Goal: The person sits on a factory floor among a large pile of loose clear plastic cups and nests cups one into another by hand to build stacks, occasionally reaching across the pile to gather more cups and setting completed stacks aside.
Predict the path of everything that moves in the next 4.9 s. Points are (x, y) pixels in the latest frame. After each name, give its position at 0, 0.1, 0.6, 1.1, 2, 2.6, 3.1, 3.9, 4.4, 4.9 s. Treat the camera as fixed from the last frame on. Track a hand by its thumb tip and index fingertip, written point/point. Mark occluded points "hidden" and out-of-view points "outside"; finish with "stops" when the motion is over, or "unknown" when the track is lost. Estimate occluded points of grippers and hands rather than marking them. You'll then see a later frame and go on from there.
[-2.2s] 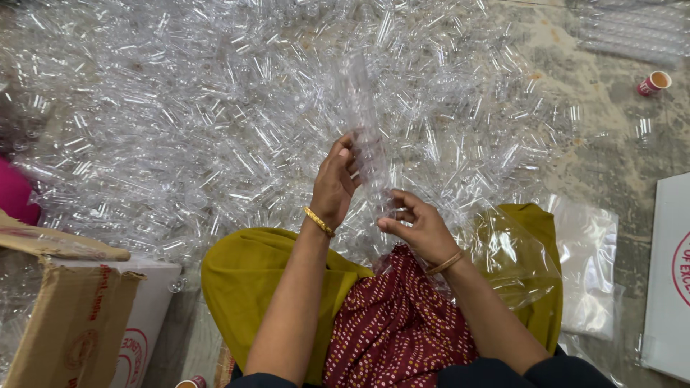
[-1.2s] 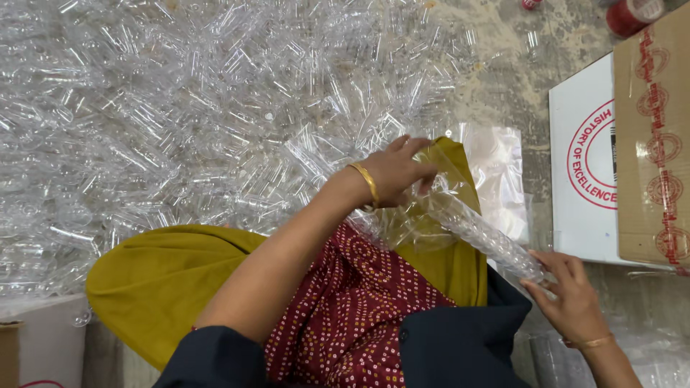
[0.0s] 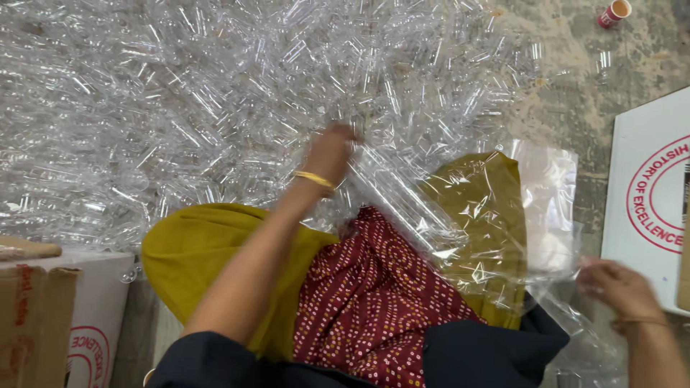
clear plastic bag: (474, 232) (470, 206) stops
stack of clear plastic cups: hidden hidden (286, 154) (268, 140) (287, 146) (308, 154) (333, 149) (332, 152) (330, 148) (276, 149)
left hand: (356, 149)/(363, 140) (288, 163)/(306, 152) (294, 165)/(286, 132) (243, 126)/(263, 104) (263, 127)/(266, 103) (296, 149)/(305, 126) (315, 170)/(317, 171) (318, 173)/(317, 175) (317, 160)/(316, 143) (280, 154)/(263, 144)
right hand: (586, 262)/(579, 259) (619, 243)/(637, 238) (338, 151)/(333, 140) (319, 143)/(311, 123) (309, 188)/(309, 143) (309, 176)/(316, 117) (327, 155)/(349, 99) (324, 159)/(348, 104) (327, 159)/(345, 106) (313, 126)/(302, 112)

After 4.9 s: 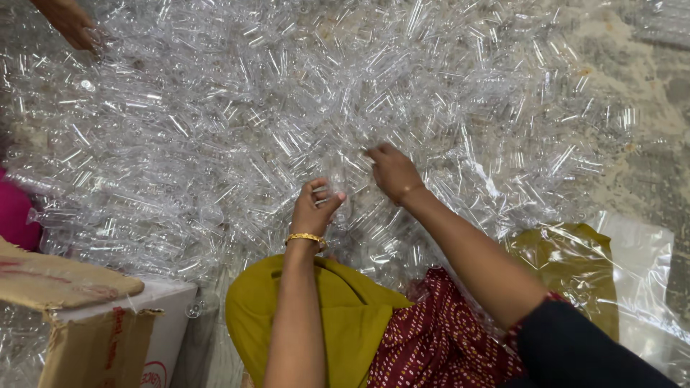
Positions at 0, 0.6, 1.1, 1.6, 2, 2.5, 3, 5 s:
stack of clear plastic cups: (339, 189) (347, 178) (359, 170) (313, 157) (320, 156) (363, 154) (330, 134) (338, 136)
left hand: (343, 195)/(325, 181) (356, 202)/(341, 184) (358, 205)/(341, 177) (318, 187)/(296, 165) (306, 190)/(292, 162) (337, 194)/(327, 162) (346, 174)/(334, 147) (359, 185)/(345, 160)
right hand: (375, 167)/(366, 152) (395, 164)/(392, 126) (378, 147)/(378, 137) (357, 180)/(352, 153) (387, 166)/(383, 141) (410, 134)/(399, 124) (354, 213)/(354, 194) outside

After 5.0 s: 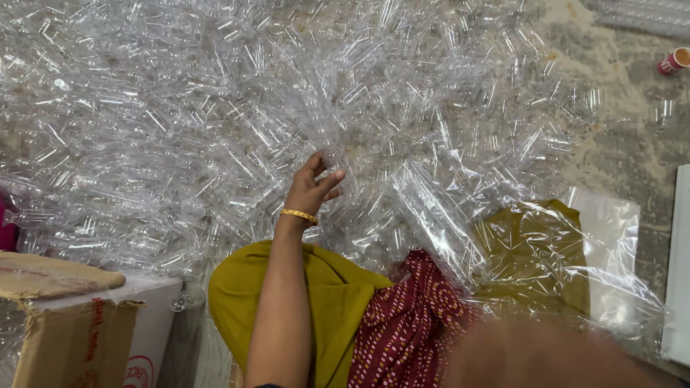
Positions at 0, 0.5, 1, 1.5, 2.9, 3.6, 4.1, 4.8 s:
clear plastic bag: (517, 259) (517, 259) (517, 259) (517, 259) (517, 259) (484, 260) (482, 257) (540, 305)
stack of clear plastic cups: (318, 127) (332, 132) (332, 152) (331, 153) (380, 103) (543, 145) (560, 169) (511, 189)
left hand: (341, 174)/(327, 151) (348, 184)/(351, 163) (319, 153)/(311, 135) (309, 153)/(313, 136) (321, 162)/(326, 150) (515, 281)/(511, 271) (507, 273)/(507, 269) (502, 145)/(493, 96)
right hand: outside (364, 211)/(371, 180) (357, 230)/(367, 203) (357, 232)/(366, 205) (399, 205)/(406, 177) (541, 263)/(553, 225) (545, 273)/(549, 240) (522, 292)/(521, 255)

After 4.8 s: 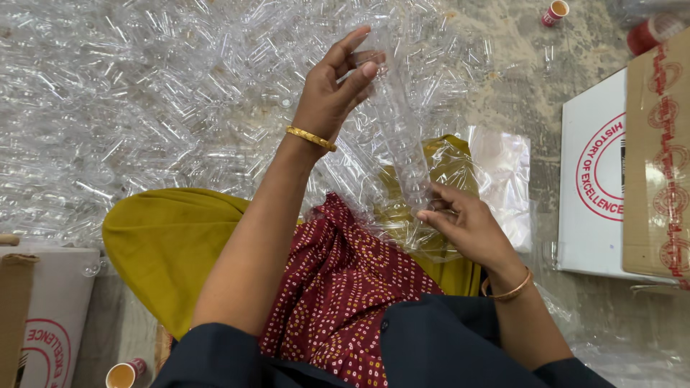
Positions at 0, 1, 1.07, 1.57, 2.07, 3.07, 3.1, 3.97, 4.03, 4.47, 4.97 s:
clear plastic bag: (415, 205) (415, 205) (415, 205) (415, 205) (415, 205) (392, 169) (390, 169) (420, 192) (420, 192) (420, 192) (390, 189)
stack of clear plastic cups: (396, 119) (421, 51) (401, 53) (317, 44) (305, 36) (313, 30) (311, 32) (300, 67) (299, 66) (308, 72) (452, 89)
left hand: (371, 70)/(365, 31) (355, 151)/(354, 98) (357, 156)/(354, 95) (333, 109)/(296, 43) (325, 108)/(295, 45) (329, 99)/(296, 38) (329, 99)/(296, 37) (309, 97)/(312, 76) (309, 101)/(311, 76) (288, 90)/(311, 76) (412, 183)/(407, 173)
right hand: (421, 216)/(423, 187) (393, 130)/(408, 79) (380, 126)/(392, 78) (343, 160)/(345, 137) (659, 89)/(640, 82) (404, 126)/(405, 113) (406, 123)/(410, 108) (335, 167)/(345, 131) (335, 168)/(345, 133) (336, 176)/(345, 141) (445, 192)/(466, 159)

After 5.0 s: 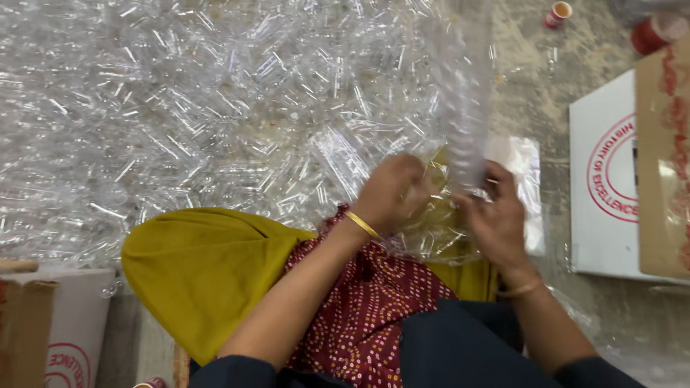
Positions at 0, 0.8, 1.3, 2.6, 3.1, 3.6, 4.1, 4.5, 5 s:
clear plastic bag: (404, 199) (429, 195) (463, 214) (421, 200) stops
stack of clear plastic cups: (464, 97) (479, 231) (415, 199) (376, 164) stops
stack of clear plastic cups: hidden hidden hidden hidden (191, 151) (257, 137) (278, 169) (281, 163) (306, 166)
left hand: (426, 192)/(420, 181) (515, 251)/(549, 216) (584, 294)/(607, 251) (186, 138)/(174, 123) (218, 161)/(188, 142) (234, 115)/(252, 108) (242, 136)/(270, 133) (259, 134)/(276, 128) (287, 132)/(309, 139)
right hand: (459, 200)/(479, 166) (522, 288)/(537, 262) (450, 229)/(457, 201) unknown

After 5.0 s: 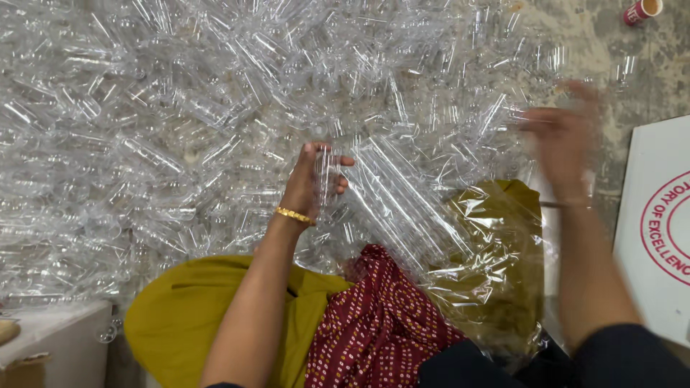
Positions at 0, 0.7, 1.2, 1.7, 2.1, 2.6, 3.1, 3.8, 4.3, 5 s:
stack of clear plastic cups: (326, 181) (342, 168) (340, 164) (335, 161) (338, 169) (302, 152) (264, 154) (280, 142) (285, 131) (338, 143)
left hand: (306, 142)/(329, 145) (322, 141)/(341, 133) (321, 142)/(329, 131) (329, 144)/(325, 122) (318, 140)/(329, 125) (272, 123)/(270, 99) (228, 125)/(205, 109) (270, 134)/(243, 108) (288, 142)/(265, 109) (344, 163)/(330, 130)
right hand: (532, 117)/(541, 104) (370, 119)/(361, 114) (358, 119)/(363, 84) (356, 111)/(358, 108) (371, 127)/(362, 100) (355, 113)/(363, 84) (334, 184)/(332, 204) (332, 192)/(332, 189) (376, 118)/(390, 89) (435, 90)/(421, 87)

